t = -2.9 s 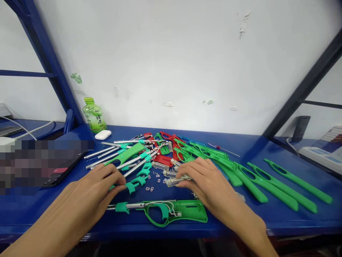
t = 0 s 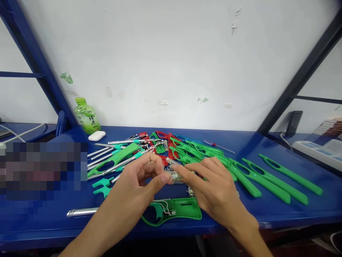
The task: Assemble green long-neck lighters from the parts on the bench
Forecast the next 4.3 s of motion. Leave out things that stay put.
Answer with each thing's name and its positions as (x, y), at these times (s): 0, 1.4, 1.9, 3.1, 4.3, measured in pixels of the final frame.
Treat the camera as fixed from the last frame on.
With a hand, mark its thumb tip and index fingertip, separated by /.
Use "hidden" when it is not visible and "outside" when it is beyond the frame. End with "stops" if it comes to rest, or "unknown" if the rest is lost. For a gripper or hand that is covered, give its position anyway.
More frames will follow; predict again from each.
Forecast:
green lighter body with long metal neck: (159, 210) (167, 210) (166, 210) stops
clear plastic fuel tank: (177, 177) (180, 198) (180, 198) (178, 196) (181, 204)
left hand: (171, 166)/(164, 169) (166, 193)/(172, 200) (167, 192)/(172, 200) (165, 192)/(170, 199) (165, 213)/(167, 201)
right hand: (191, 172)/(172, 168) (186, 197)/(176, 194) (185, 200)/(175, 196) (184, 199)/(175, 192) (187, 202)/(180, 199)

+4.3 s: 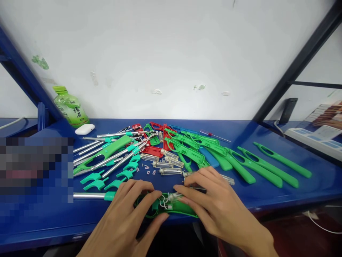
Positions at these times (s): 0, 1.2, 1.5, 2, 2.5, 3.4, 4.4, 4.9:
green ribbed casing half: hidden hidden hidden (194, 154) (182, 163) (171, 181) (181, 168) (185, 164)
right hand: (182, 194)/(175, 191) (177, 197)/(175, 196) (186, 179)/(182, 181) (191, 155)/(187, 150) (202, 159)/(192, 162) (212, 153)/(178, 165) (198, 153)/(190, 158) (210, 147)/(206, 147)

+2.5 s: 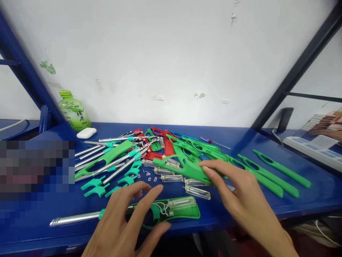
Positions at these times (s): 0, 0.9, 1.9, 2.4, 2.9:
green ribbed casing half: (184, 170) (174, 189) (183, 175) (187, 170) (187, 170)
right hand: (205, 167)/(195, 169) (215, 161)/(180, 172) (200, 160)/(192, 165) (211, 154)/(207, 154) (215, 155)/(212, 146)

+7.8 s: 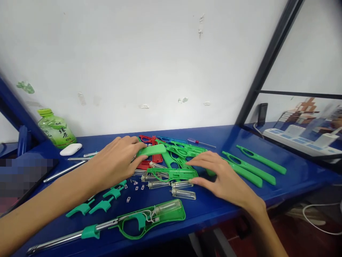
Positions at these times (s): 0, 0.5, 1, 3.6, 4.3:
green lighter body with long metal neck: (141, 219) (141, 219) (141, 219) (140, 226) (141, 225)
green ribbed casing half: (174, 173) (188, 155) (207, 145) hidden hidden
light green casing cover: (143, 152) (146, 140) (155, 153) (153, 162) (153, 162)
green casing cover: hidden (225, 168) (225, 168) (134, 220) (137, 221)
left hand: (149, 155)/(146, 149) (151, 143)/(147, 137) (160, 158)/(158, 149) (95, 235)/(114, 217) (100, 235)/(121, 222)
right hand: (188, 177)/(185, 166) (198, 162)/(196, 155) (214, 148)/(214, 149) (170, 224)/(163, 216) (170, 220)/(157, 217)

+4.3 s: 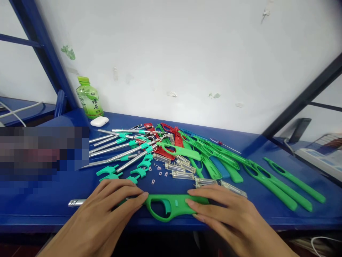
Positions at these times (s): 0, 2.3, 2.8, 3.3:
green lighter body with long metal neck: (163, 207) (166, 220) (159, 205) (161, 214)
green casing cover: (176, 205) (178, 223) (172, 208) (176, 213)
right hand: (200, 212)/(183, 205) (189, 231)/(172, 204) (188, 214)/(182, 192) (191, 212)/(185, 211)

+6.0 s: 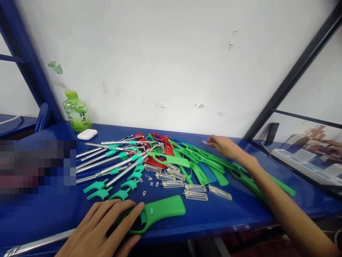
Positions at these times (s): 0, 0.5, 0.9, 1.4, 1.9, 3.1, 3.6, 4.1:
small screwdriver with clear purple and red handle: (211, 144) (197, 135) (152, 172) (150, 172) (159, 169) (178, 184) (177, 191) (175, 195)
right hand: (204, 144)/(204, 139) (192, 140)/(194, 142) (153, 175)/(158, 180) (162, 172)/(157, 178) (150, 178)/(160, 181) (172, 196)/(175, 197) (167, 205)/(166, 199) (166, 204)/(163, 201)

